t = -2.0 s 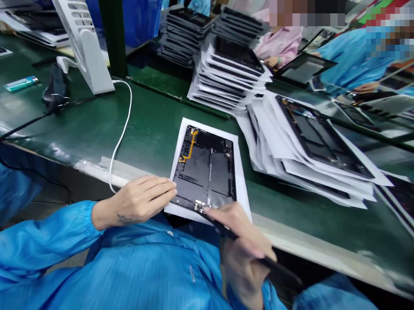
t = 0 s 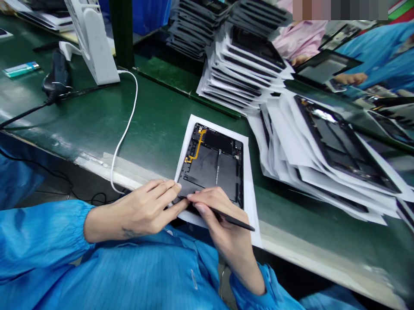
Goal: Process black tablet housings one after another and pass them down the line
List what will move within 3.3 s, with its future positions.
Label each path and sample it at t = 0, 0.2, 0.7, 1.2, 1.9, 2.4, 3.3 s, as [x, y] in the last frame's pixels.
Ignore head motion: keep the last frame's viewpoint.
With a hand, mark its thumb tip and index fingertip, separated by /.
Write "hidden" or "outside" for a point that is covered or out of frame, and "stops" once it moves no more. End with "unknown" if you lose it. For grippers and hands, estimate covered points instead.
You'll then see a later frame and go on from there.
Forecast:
black plastic pry tool: [224, 216] [225, 219] [223, 214] [226, 220] [250, 243] [239, 266] [267, 261]
left hand: [175, 210]/[187, 197] [175, 208]/[188, 197] [175, 207]/[189, 197] [170, 202]/[179, 197] [172, 203]/[179, 197] [191, 210]/[195, 203] [171, 192]/[183, 189]
right hand: [197, 201]/[186, 202] [197, 203]/[187, 204] [196, 202]/[187, 201] [197, 203]/[188, 203] [214, 217]/[205, 214] [209, 228]/[199, 218] [224, 228]/[219, 218]

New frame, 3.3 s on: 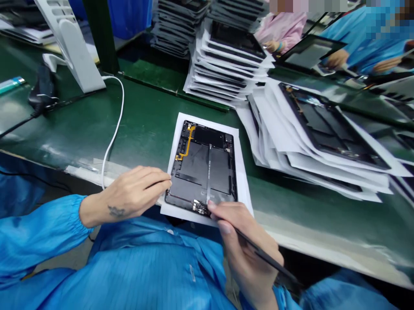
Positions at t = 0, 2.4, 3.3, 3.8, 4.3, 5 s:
black plastic pry tool: [256, 249] [358, 155] [394, 142] outside outside [216, 248]
black tablet housing on white paper: [332, 126] [341, 118] [342, 111] [347, 105] [316, 130] [207, 168]
right hand: [216, 222]/[208, 212] [352, 154]/[327, 148] [361, 144]/[352, 148] [389, 130]/[377, 138] outside [190, 220]/[185, 202]

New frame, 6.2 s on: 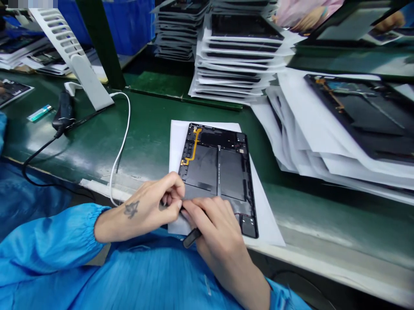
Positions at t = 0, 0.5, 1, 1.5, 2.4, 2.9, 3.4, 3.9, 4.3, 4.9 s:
black plastic pry tool: [193, 238] [192, 226] [194, 237] [183, 235] hidden hidden hidden hidden hidden [246, 284]
left hand: [176, 200]/[180, 200] [177, 200]/[180, 201] [173, 196]/[174, 199] [166, 198]/[174, 195] [174, 200]/[186, 181] [180, 207]/[187, 181] [181, 207]/[186, 181] [182, 208]/[186, 182] [175, 210]/[180, 181] [162, 205]/[177, 200]
right hand: [194, 209]/[181, 207] [189, 204]/[180, 212] [197, 209]/[179, 199] [191, 213]/[175, 200] [211, 208]/[187, 193] [197, 206]/[179, 199] [189, 209]/[180, 202] [185, 212]/[181, 207] [204, 206]/[186, 197] [206, 240]/[192, 224]

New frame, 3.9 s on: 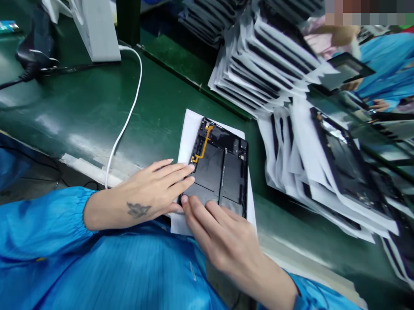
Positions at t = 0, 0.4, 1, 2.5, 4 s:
black plastic pry tool: hidden hidden [255, 294] [232, 233] [247, 268]
left hand: [187, 207]/[192, 179] [178, 207]/[188, 178] [168, 202]/[183, 198] [182, 208]/[187, 201] [185, 212]/[197, 201]
right hand: [195, 215]/[185, 206] [214, 210]/[194, 197] [216, 246]/[204, 230] [201, 206]/[191, 208] [215, 229]/[210, 225]

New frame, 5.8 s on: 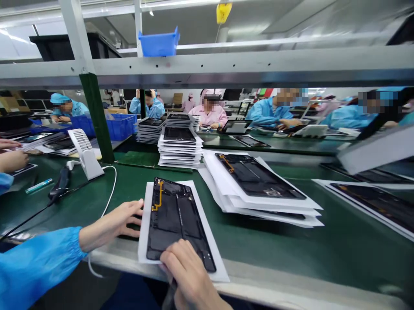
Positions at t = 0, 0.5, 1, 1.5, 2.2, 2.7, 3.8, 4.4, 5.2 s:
black plastic pry tool: [170, 295] [187, 272] [233, 230] [270, 197] [300, 231] [358, 296] [187, 278] [151, 277] [152, 272]
black tablet housing on white paper: [177, 221] [183, 145] [179, 132] [179, 136] stops
black tablet housing on white paper: [257, 176] [257, 176] [257, 176] [249, 174] [245, 171] [211, 187] [173, 224] stops
left hand: [148, 200]/[152, 205] [174, 131]/[174, 129] [183, 120]/[180, 114] [230, 202]/[236, 201] [232, 179]/[225, 186] [202, 180]/[198, 183] [144, 251]/[142, 256] [141, 246]/[145, 250] [139, 245]/[142, 247]
right hand: [172, 263]/[162, 271] [181, 248]/[174, 249] [193, 251]/[184, 249] [262, 194]/[257, 198] [270, 194]/[264, 199] [320, 261]/[269, 225] [169, 268]/[157, 256] [152, 254]/[144, 262] [151, 250]/[143, 256]

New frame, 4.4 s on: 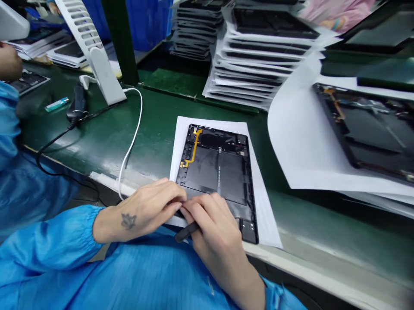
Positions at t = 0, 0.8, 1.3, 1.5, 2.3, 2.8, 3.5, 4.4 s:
black plastic pry tool: [188, 231] [190, 228] [181, 242] [181, 242] hidden hidden hidden [247, 290]
left hand: [179, 201]/[183, 206] [174, 197]/[179, 201] [169, 205]/[173, 201] [159, 204]/[171, 198] [172, 211]/[185, 188] [176, 212]/[185, 188] [175, 211]/[184, 189] [158, 206]/[175, 203]
right hand: [190, 208]/[179, 213] [189, 204]/[178, 208] [187, 215]/[174, 205] [187, 216]/[173, 204] [200, 212]/[185, 201] [197, 208]/[177, 197] [187, 219]/[174, 202] [214, 266]/[192, 227]

